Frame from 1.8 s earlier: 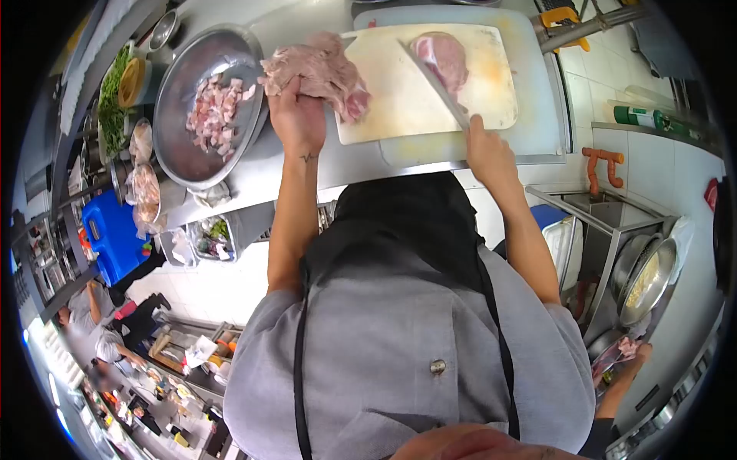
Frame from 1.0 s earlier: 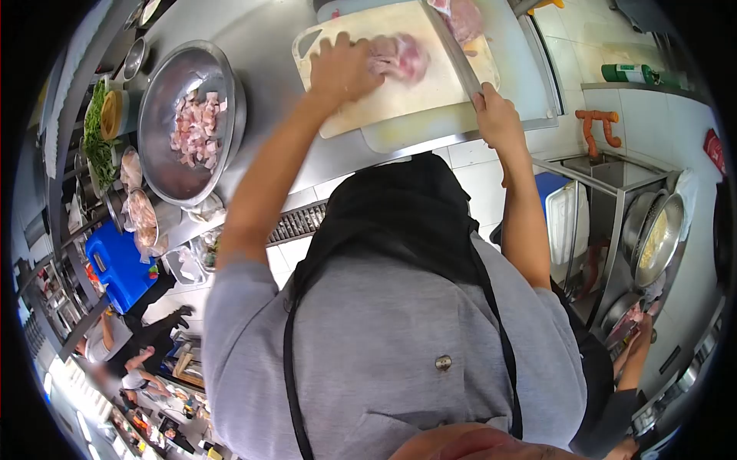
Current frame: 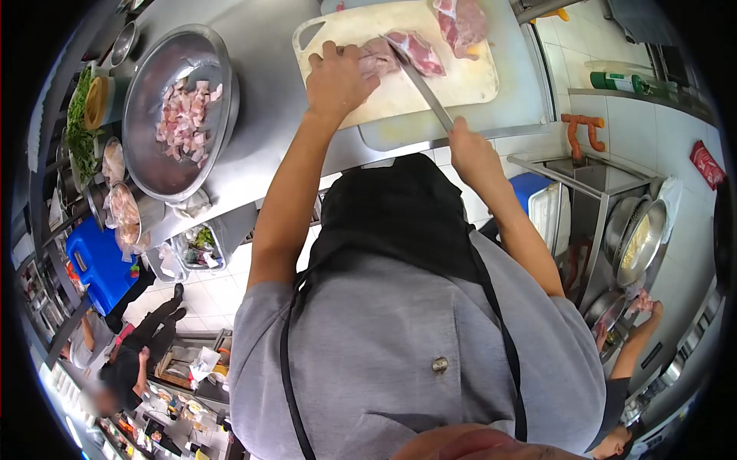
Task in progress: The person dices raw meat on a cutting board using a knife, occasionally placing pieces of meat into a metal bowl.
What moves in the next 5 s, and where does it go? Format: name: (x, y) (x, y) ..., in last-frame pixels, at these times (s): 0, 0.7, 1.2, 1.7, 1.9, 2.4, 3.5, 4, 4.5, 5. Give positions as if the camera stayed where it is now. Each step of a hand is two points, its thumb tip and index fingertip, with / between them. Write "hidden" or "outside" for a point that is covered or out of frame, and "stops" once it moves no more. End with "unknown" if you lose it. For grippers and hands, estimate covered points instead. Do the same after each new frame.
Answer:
knife with yellow handle: (434, 103) (437, 59) (454, 67) (392, 59) (405, 84) (422, 73) (432, 111) (396, 97) (398, 104) (370, 86)
large slab of raw meat: (375, 59) (372, 78) (402, 24) (365, 75) (373, 77) (354, 84) (367, 84) (363, 86) (358, 83) (349, 87)
red fatty cut of meat: (419, 52) (444, 39) stops
left hand: (371, 81)/(356, 55) (360, 108)/(370, 92) (367, 36)/(384, 19) (339, 86)/(347, 74) (362, 85)/(364, 77) (344, 91)/(337, 74) (358, 83)/(353, 72) (351, 85)/(350, 72) (349, 86)/(345, 74) (343, 84)/(343, 73)
right hand: (452, 135)/(456, 128) (450, 82)/(454, 77) (458, 76)/(460, 79) (414, 87)/(420, 82) (426, 115)/(431, 107) (438, 94)/(445, 93) (454, 136)/(459, 128) (416, 119)/(422, 114) (423, 133)/(431, 129) (389, 110)/(395, 103)

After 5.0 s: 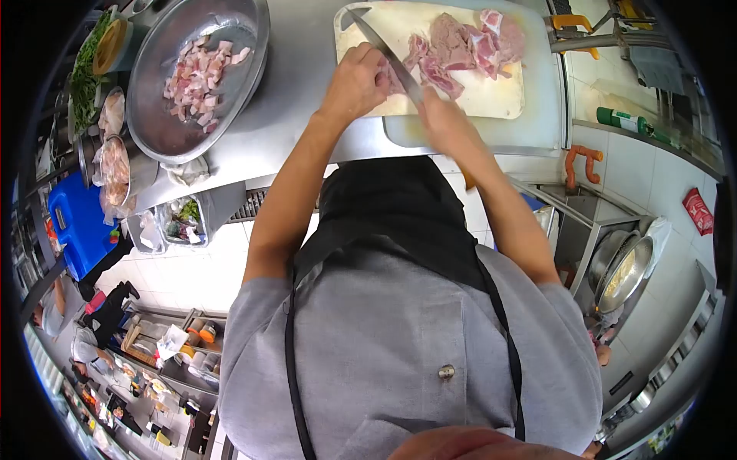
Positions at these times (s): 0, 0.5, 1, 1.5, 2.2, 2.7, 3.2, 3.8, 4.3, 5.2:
knife with yellow handle: (407, 80) (429, 76) (378, 72) (402, 80) (485, 53) (430, 111) (456, 94) (434, 78) (445, 102) (434, 95)
large slab of raw meat: (386, 77) (384, 74) (366, 72) (393, 83) (415, 81) (360, 81) (430, 76) (425, 74) (420, 81) (412, 83)
rounded chunk of raw meat: (508, 39) (508, 39) (508, 39) (508, 39) (515, 45) (524, 40) stops
red fatty cut of meat: (484, 52) (484, 52) (484, 52) (484, 52) (498, 41) (509, 42) stops
pale lean cut of meat: (451, 41) (451, 41) (451, 41) (451, 41) (463, 37) (476, 32) stops
marbled strips of raw meat: (436, 72) (434, 64) (434, 70) (434, 70) (442, 81) (478, 71) stops
left hand: (381, 72)/(383, 62) (377, 75)/(375, 65) (365, 74)/(365, 65) (391, 83)/(391, 77) (405, 86)/(433, 76) (368, 93)/(358, 71) (428, 83)/(425, 62) (423, 78)/(420, 71) (418, 80)/(415, 72) (411, 86)/(409, 81)
right hand: (421, 107)/(427, 102) (446, 112)/(451, 108) (403, 95)/(404, 91) (423, 114)/(425, 108) (495, 72)/(496, 69) (458, 132)/(458, 130) (468, 128)/(471, 122) (453, 105)/(454, 101) (461, 130)/(465, 124) (452, 120)/(454, 115)

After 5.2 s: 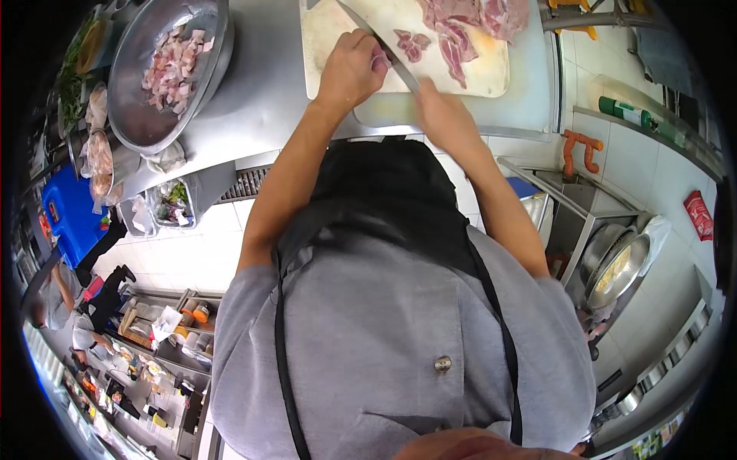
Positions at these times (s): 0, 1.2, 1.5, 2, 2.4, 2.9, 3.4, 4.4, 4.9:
knife with yellow handle: (403, 71) (391, 80) (411, 87) (394, 62) (404, 75) (378, 56) (464, 77) (374, 108) (433, 66)
large slab of raw meat: (379, 60) (365, 66) (365, 64) (378, 61) (362, 52) (368, 59) hidden hidden hidden
marbled strips of raw meat: (454, 46) (454, 46) (454, 46) (454, 46) (454, 46) (454, 46) (454, 46) outside (391, 56)
bunch of diced meat: (411, 45) (411, 45) (411, 45) (411, 45) (411, 45) (411, 45) (423, 54) (431, 54) (455, 44)
left hand: (378, 62)/(376, 57) (367, 67)/(363, 59) (366, 70)/(364, 62) (378, 60)/(379, 49) (361, 58)/(360, 46) (365, 60)/(364, 53) (419, 47)/(422, 38) outside (382, 72)/(377, 38)
right hand: (423, 98)/(425, 92) (416, 111)/(418, 102) (431, 118)/(437, 114) (408, 89)/(418, 88) (431, 117)/(435, 111) (400, 86)/(405, 81) (474, 109)/(478, 101) (401, 124)/(403, 118) (440, 94)/(446, 97)

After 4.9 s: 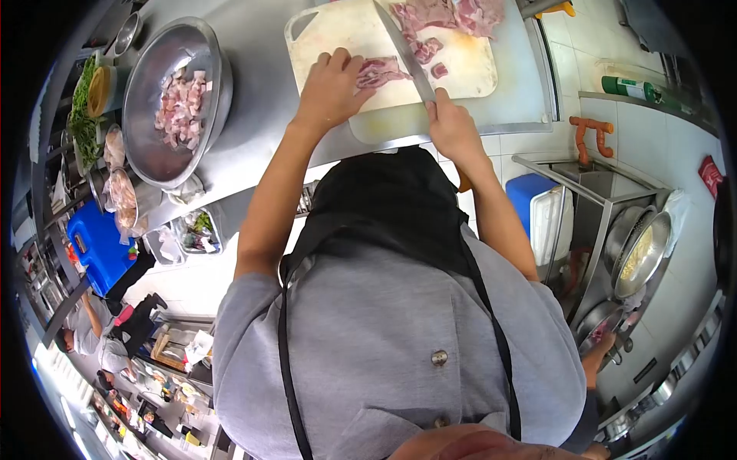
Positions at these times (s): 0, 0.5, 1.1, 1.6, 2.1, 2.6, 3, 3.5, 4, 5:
knife with yellow handle: (418, 76) (418, 104) (420, 92) (406, 96) (381, 79) (399, 108) (405, 107) (404, 105) (410, 104) (376, 89)
marbled strips of raw meat: (377, 74) (388, 74) (382, 76) (377, 76) (369, 80) (363, 87) (363, 91) (370, 88) (370, 89) (357, 93)
bunch of diced meat: (427, 52) (404, 58) stops
left hand: (371, 90)/(360, 58) (385, 80)/(387, 67) (379, 77)/(378, 64) (376, 78)/(373, 69) (370, 86)/(365, 72) (367, 91)/(359, 75) (365, 90)/(359, 82) (373, 89)/(367, 82) (372, 89)/(366, 84) (360, 93)/(357, 88)
right hand: (429, 102)/(436, 104) (438, 147)/(442, 136) (441, 131)/(447, 129) (426, 122)/(430, 116) (404, 112)/(407, 103) (421, 133)/(427, 128) (426, 134)/(429, 126) (430, 134)/(434, 128) (440, 139)/(447, 133) (401, 111)/(406, 103)

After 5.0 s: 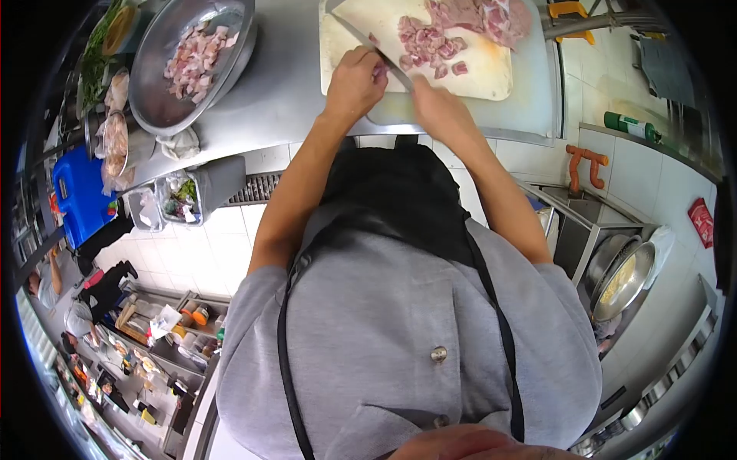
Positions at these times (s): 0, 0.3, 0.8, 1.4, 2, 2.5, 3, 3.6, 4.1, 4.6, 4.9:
knife with yellow handle: (397, 72) (428, 91) (394, 78) (438, 81) (445, 69) (423, 94) (423, 93) (433, 91) (431, 106) (405, 96) (382, 68)
small strip of raw meat: (435, 14) (435, 14) (435, 14) (436, 9) (394, 48) (399, 59) (391, 61) (379, 63) (382, 66) (371, 66) (373, 64)
bunch of diced meat: (431, 46) (431, 46) (431, 46) (431, 46) (454, 43) (442, 46) stops
left hand: (382, 72)/(380, 68) (373, 73)/(370, 62) (375, 70)/(374, 67) (432, 10)/(438, 4) (389, 47)/(379, 39) (396, 64)/(397, 58) (384, 61)/(387, 55) (377, 65)/(376, 59) (374, 68)/(373, 62) (366, 66)/(361, 57) (371, 67)/(368, 62)
right hand: (418, 97)/(423, 91) (448, 128)/(457, 125) (420, 106)/(423, 102) (470, 116)/(470, 107) (456, 94)/(460, 93) (434, 124)/(441, 122) (442, 125)/(449, 126) (454, 127)/(463, 125) (453, 140)/(460, 136) (425, 132)/(434, 128) (400, 100)/(408, 96)

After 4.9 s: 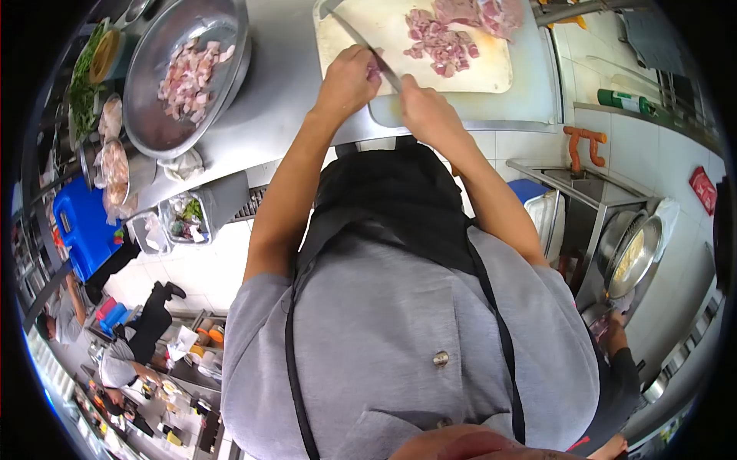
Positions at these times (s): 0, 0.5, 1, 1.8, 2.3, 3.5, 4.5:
knife with yellow handle: (386, 70) (508, 99) (456, 102) (242, 69) (523, 107) (451, 78) (455, 83)
pale lean cut of meat: (456, 10) (456, 10) (456, 10) (456, 10) (455, 4) (414, 48) (425, 48)
bunch of diced meat: (441, 44) (445, 47) (446, 47) (194, 46) (199, 57) hidden hidden
left hand: (373, 70)/(371, 66) (427, 25)/(417, 6) (456, 50)/(452, 29) (176, 31)/(155, 34) outside (393, 3)/outside (415, 50)/(397, 24)
right hand: (407, 101)/(414, 97) (520, 138)/(522, 130) (456, 126)/(448, 132) (257, 91)/(267, 84) (511, 138)/(509, 145) (450, 93)/(450, 101) (464, 120)/(469, 115)

